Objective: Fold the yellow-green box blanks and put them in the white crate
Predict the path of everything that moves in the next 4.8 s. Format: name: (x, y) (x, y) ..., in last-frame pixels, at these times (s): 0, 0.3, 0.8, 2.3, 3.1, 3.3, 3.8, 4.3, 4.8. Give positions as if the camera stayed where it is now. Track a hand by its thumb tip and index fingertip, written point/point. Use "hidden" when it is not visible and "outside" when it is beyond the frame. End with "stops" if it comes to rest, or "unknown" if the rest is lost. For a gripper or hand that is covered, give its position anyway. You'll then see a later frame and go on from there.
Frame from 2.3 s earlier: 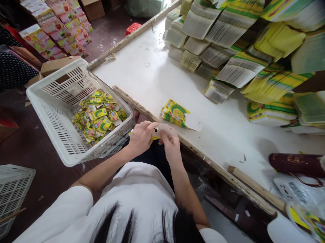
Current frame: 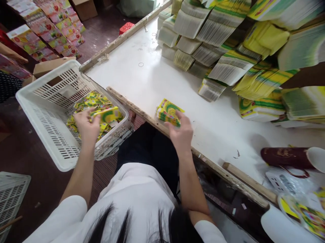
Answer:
yellow-green box blank: (171, 113) (171, 112) (139, 123) (154, 133) (149, 127) (146, 130) (100, 112) hidden hidden
yellow-green box blank: hidden hidden (172, 112) (172, 112) (172, 112) (172, 112) (172, 112) (144, 127) (144, 128)
right hand: (163, 124)/(172, 112) (171, 123)/(179, 114) (143, 139)/(149, 129) (155, 134)/(153, 128) (155, 136)/(155, 125) (152, 139)/(149, 133) (170, 121)/(183, 108) (148, 140)/(156, 123) (148, 137)/(151, 134)

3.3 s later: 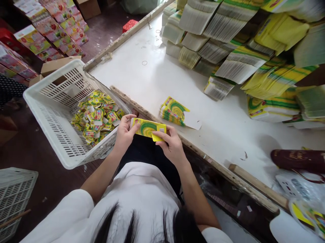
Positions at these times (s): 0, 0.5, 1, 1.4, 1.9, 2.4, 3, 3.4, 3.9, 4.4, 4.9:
yellow-green box blank: (149, 129) (102, 111) hidden hidden hidden hidden hidden hidden hidden hidden hidden
yellow-green box blank: (177, 111) (177, 111) (147, 127) (147, 127) (154, 128) (155, 137) (156, 140) (156, 130) (153, 131) hidden hidden
yellow-green box blank: hidden hidden (176, 112) (176, 112) (176, 112) (176, 112) (176, 112) (176, 112) (176, 112) (174, 110) (136, 122)
left hand: (141, 123)/(135, 118) (102, 116)/(90, 109) (150, 125)/(154, 119) (142, 127)/(145, 123) (157, 144)/(153, 121) (157, 145)/(155, 120) (154, 147)/(157, 134) (154, 140)/(146, 124) (146, 127)/(146, 123) (108, 117)/(102, 110) (134, 114)/(149, 114)
right hand: (155, 139)/(152, 132) (174, 120)/(187, 107) (150, 139)/(160, 122) (151, 136)/(154, 133) (161, 137)/(154, 134) (164, 130)/(157, 133) (157, 140)/(155, 124) (161, 134)/(166, 120) (154, 138)/(159, 126) (179, 117)/(183, 109) (141, 146)/(150, 126)

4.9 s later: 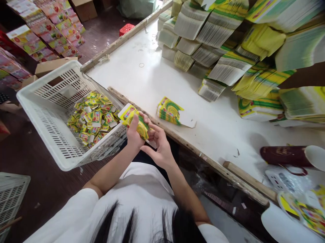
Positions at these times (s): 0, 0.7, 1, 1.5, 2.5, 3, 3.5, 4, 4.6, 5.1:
yellow-green box blank: (135, 122) (155, 129) (153, 126) (154, 131) (149, 127) (140, 126) hidden hidden hidden hidden
yellow-green box blank: (172, 112) (172, 112) (172, 112) (172, 112) (172, 112) (172, 112) (172, 108) (141, 120) (150, 124) (150, 135)
left hand: (133, 114)/(147, 114) (152, 148)/(151, 117) (159, 142)/(150, 120) (157, 143)/(152, 124) (146, 130)/(138, 120) (129, 121)/(126, 119) (133, 125)/(131, 118) (128, 117)/(143, 115) (153, 139)/(148, 117) (151, 144)/(150, 122)
right hand: (140, 145)/(148, 126) (162, 135)/(153, 133) (164, 135)/(172, 125) (165, 134)/(154, 131) (155, 134)/(155, 122) (152, 134)/(162, 116) (173, 118)/(179, 108) (142, 135)/(146, 126) (155, 133)/(147, 129) (156, 125)/(149, 128)

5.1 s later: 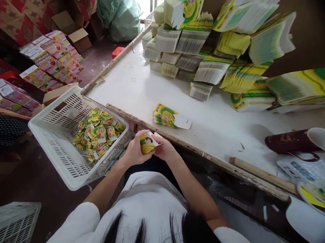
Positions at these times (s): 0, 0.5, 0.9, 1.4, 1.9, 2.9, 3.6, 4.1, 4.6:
yellow-green box blank: (148, 142) (151, 139) (145, 135) (145, 137) (145, 136) (145, 135) (147, 132) (96, 132) hidden
yellow-green box blank: (169, 117) (169, 117) (169, 117) (169, 117) (169, 117) (169, 117) (169, 117) (168, 115) (156, 120)
left hand: (152, 151)/(147, 131) (148, 148)/(148, 136) (144, 142)/(137, 127) (138, 133)/(137, 131) (139, 134)/(139, 134) (141, 136)/(141, 135) (142, 134)/(143, 132) (95, 136)/(86, 136) (153, 141)/(142, 122)
right hand: (153, 133)/(148, 135) (148, 139)/(145, 131) (151, 138)/(149, 127) (151, 145)/(148, 143) (151, 145)/(149, 139) (151, 142)/(151, 133) (154, 136)/(153, 122) (168, 123)/(174, 110) (164, 131)/(168, 117)

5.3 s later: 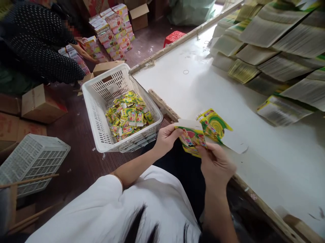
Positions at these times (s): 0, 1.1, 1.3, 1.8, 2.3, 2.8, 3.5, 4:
yellow-green box blank: (192, 138) (195, 139) (194, 144) (189, 133) (184, 134) (186, 132) (185, 135) (178, 126)
left hand: (183, 128)/(186, 126) (187, 150)/(190, 134) (183, 151)/(191, 139) (182, 135)/(173, 124) (180, 128)/(177, 123) (180, 129)/(178, 124) (181, 130)/(178, 125) (171, 121)/(168, 117)
right hand: (200, 145)/(200, 141) (207, 141)/(189, 133) (192, 138)/(187, 132) (195, 138)/(203, 125) (192, 146)/(196, 129) (192, 139)/(212, 122) (188, 142)/(192, 128) (192, 132)/(196, 118)

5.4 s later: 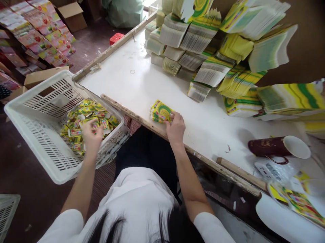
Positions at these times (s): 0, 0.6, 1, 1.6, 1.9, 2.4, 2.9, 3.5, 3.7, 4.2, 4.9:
yellow-green box blank: (164, 113) (168, 111) (143, 123) (139, 125) (143, 128) (144, 132) (148, 141) (151, 143) (148, 140) (145, 135) (147, 133)
left hand: (103, 127)/(97, 121) (153, 129)/(150, 122) (141, 120)/(147, 116) (130, 121)/(140, 120) (132, 127)/(136, 119) (149, 142)/(143, 124) (149, 148)/(148, 131) (150, 150)/(152, 137) (149, 148)/(150, 127) (145, 144)/(144, 129) (147, 141)/(145, 127)
right hand: (167, 121)/(170, 114) (168, 120)/(179, 114) (148, 132)/(156, 127) (140, 140)/(143, 128) (156, 132)/(150, 131) (154, 141)/(151, 136) (157, 130)/(145, 135) (148, 141)/(147, 126) (149, 140)/(148, 124) (150, 142)/(145, 136) (148, 139)/(150, 127)

